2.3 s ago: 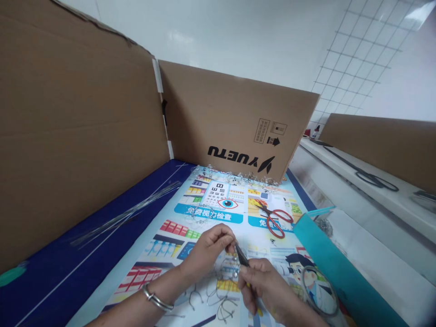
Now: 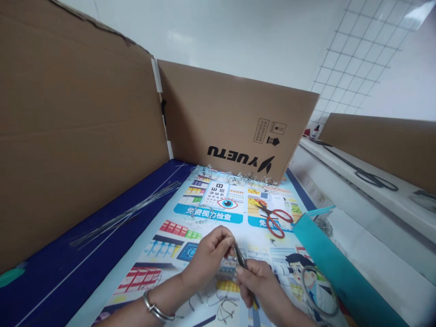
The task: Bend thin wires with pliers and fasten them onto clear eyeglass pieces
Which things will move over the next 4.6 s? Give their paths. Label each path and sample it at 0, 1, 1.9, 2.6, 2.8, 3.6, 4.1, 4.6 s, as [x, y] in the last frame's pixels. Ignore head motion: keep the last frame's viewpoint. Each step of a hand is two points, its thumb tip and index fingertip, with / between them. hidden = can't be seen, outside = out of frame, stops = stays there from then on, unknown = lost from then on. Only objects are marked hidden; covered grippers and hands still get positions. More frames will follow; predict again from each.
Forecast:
clear eyeglass piece with thin wires: [231, 248] [231, 253] [225, 254] [226, 257] [227, 259] [226, 255] stops
left hand: [233, 237]/[233, 244] [227, 231]/[227, 238] [233, 237]/[235, 241] [234, 242]/[233, 246] [234, 243]/[236, 243] [229, 240]/[228, 245] [231, 239]/[230, 246] [232, 241]/[235, 238]
right hand: [238, 266]/[240, 283] [240, 277]/[245, 283] [243, 266]/[247, 270] [245, 267]/[249, 270] [244, 267]/[248, 271] [244, 263]/[249, 265] stops

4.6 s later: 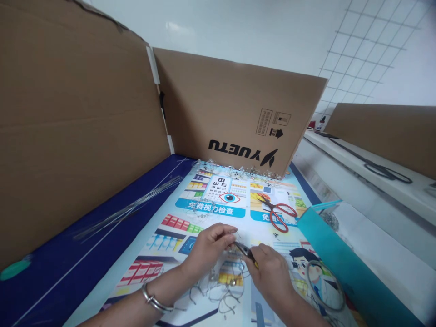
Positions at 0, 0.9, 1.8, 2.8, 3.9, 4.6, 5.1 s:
yellow-handled pliers: [249, 254] [250, 257] [240, 265] stops
left hand: [234, 235]/[237, 232] [233, 234]/[239, 228] [233, 233]/[238, 232] [232, 237]/[229, 240] stops
right hand: [248, 255]/[252, 260] [244, 258]/[252, 268] [239, 267]/[232, 292] [238, 266]/[232, 286] [238, 264]/[232, 286] [239, 266]/[232, 288] [236, 268]/[238, 288]

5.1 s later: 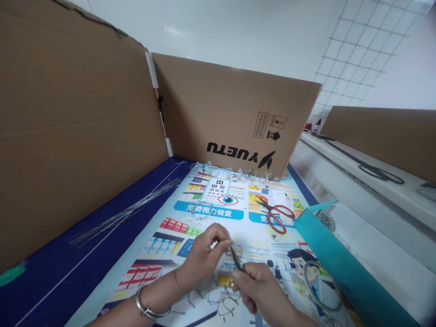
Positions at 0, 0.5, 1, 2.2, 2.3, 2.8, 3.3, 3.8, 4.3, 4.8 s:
yellow-handled pliers: [240, 266] [242, 270] [248, 268] [241, 265] [241, 264] [241, 266] [241, 266] [240, 268] [240, 275] [251, 260]
left hand: [230, 241]/[226, 245] [232, 247]/[228, 255] [231, 242]/[226, 247] [231, 239]/[229, 244] [231, 239]/[229, 244] [231, 239]/[228, 244] [231, 240]/[228, 245] [234, 242]/[234, 252] [233, 252]/[225, 263] [228, 238]/[221, 250]
right hand: [234, 269]/[236, 290] [241, 278]/[255, 289] [245, 274]/[257, 289] [236, 267]/[237, 287] [236, 267]/[236, 287] [235, 268]/[236, 288] [235, 268]/[236, 289] [234, 272]/[238, 293] [239, 282]/[253, 293] [245, 263]/[253, 276]

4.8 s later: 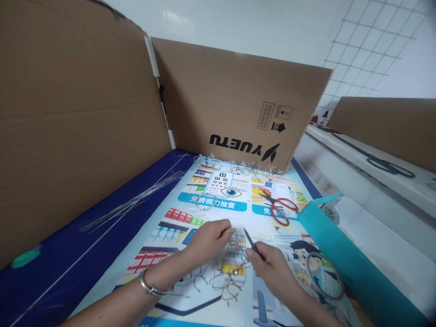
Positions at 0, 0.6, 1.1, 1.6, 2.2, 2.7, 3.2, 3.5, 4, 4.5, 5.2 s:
clear eyeglass piece with thin wires: [236, 239] [245, 249] [242, 245] [235, 237] [233, 234] [234, 240] [236, 239] [234, 238] [235, 240] stops
left hand: [233, 228]/[225, 239] [246, 243]/[243, 250] [241, 237]/[237, 244] [231, 227]/[234, 232] [231, 223]/[232, 231] [232, 228]/[234, 235] [233, 227]/[234, 234] [231, 227]/[231, 233] [233, 233]/[236, 234] [234, 232]/[239, 226] [240, 228]/[240, 231]
right hand: [249, 251]/[257, 264] [248, 248]/[251, 256] [251, 245]/[254, 258] [251, 249]/[252, 247] [253, 247]/[254, 244] [249, 252]/[253, 251] [250, 251]/[254, 252] [251, 249]/[255, 251] [249, 249]/[255, 253] [252, 245]/[258, 248] [254, 245]/[257, 245]

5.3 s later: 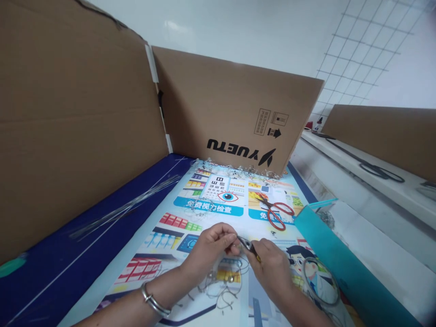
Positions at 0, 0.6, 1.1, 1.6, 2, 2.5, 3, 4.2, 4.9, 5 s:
yellow-handled pliers: [251, 248] [246, 253] [244, 256] [244, 255] [244, 256] [243, 257] stops
left hand: [236, 234]/[236, 237] [231, 231]/[234, 232] [232, 235]/[236, 235] [232, 236]/[236, 236] [232, 236]/[236, 237] [231, 236]/[233, 242] [231, 236]/[231, 245] [232, 232]/[233, 240] [234, 237]/[236, 243] [234, 237]/[236, 242]
right hand: [249, 249]/[252, 250] [244, 253]/[238, 270] [242, 256]/[238, 278] [242, 256]/[238, 277] [241, 257]/[239, 278] [239, 259]/[238, 279] [238, 261]/[243, 281] [238, 261]/[240, 281] [239, 260]/[237, 280] [238, 259]/[237, 280]

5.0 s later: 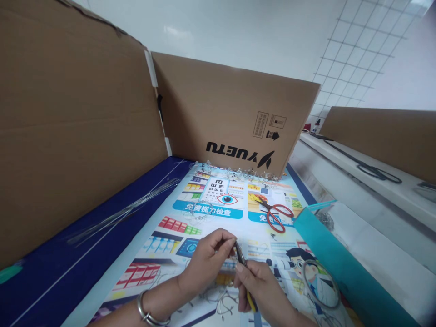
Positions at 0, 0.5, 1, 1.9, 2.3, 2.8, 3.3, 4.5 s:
yellow-handled pliers: [242, 263] [242, 262] [242, 262] [240, 263] [242, 262] [242, 262] [242, 263] [246, 277]
clear eyeglass piece with thin wires: [233, 250] [233, 250] [234, 250] [229, 249] [233, 249] [234, 249] [233, 249] [235, 260]
left hand: [233, 241]/[235, 246] [234, 242]/[236, 246] [232, 241]/[235, 247] [231, 236]/[232, 242] [234, 238]/[236, 245] [235, 239]/[236, 245] [232, 239]/[234, 248] [225, 263]/[230, 270]

